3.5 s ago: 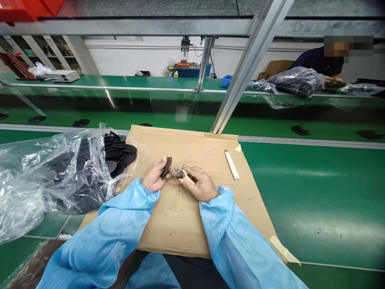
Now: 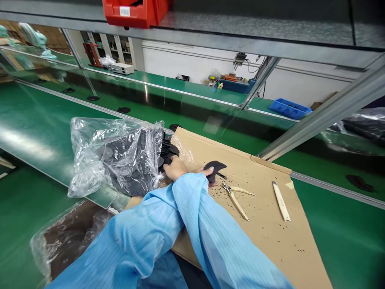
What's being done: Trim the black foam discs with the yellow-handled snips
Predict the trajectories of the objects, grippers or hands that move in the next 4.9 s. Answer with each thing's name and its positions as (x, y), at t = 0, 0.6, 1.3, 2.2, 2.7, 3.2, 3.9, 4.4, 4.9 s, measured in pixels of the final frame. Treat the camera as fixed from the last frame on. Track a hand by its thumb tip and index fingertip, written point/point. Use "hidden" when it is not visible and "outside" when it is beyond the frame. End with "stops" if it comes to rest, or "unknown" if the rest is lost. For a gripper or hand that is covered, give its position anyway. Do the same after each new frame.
black foam piece with tab: hidden hidden (208, 178) (209, 189) (209, 188) (211, 186) (211, 188) (211, 186) (208, 175)
black oval foam disc: hidden (224, 175) (226, 184) (216, 187) (215, 186) (214, 183) (214, 184) (214, 182) (214, 180)
right hand: (164, 166)/(169, 160) (228, 183)/(234, 174) (244, 188)/(243, 189) (234, 192)/(234, 202) (235, 192)/(234, 203) (236, 196)/(228, 192) (238, 196)/(229, 190) (238, 194)/(230, 187) (248, 186)/(241, 184)

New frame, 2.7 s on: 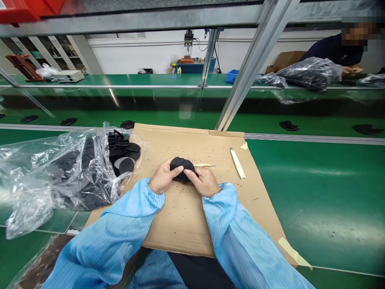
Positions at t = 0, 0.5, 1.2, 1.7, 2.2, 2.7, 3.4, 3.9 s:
black foam piece with tab: (179, 173) (179, 170) (179, 172) (179, 170) (176, 161) (171, 144) (166, 124) (166, 124)
black oval foam disc: (183, 169) (181, 166) (181, 167) (181, 165) (182, 164) (176, 145) (169, 124) (169, 124)
left hand: (184, 166)/(183, 162) (181, 163)/(184, 166) (182, 165)/(184, 169) (181, 164)/(183, 169) (180, 163)/(177, 158) (183, 126)/(183, 111) (176, 196)/(178, 191) (159, 234)/(164, 210)
right hand: (186, 169)/(192, 179) (186, 172)/(180, 171) (187, 172)/(180, 169) (187, 170)/(181, 166) (199, 160)/(195, 159) (201, 161)/(195, 161) (191, 167)/(188, 168) (202, 206)/(198, 194)

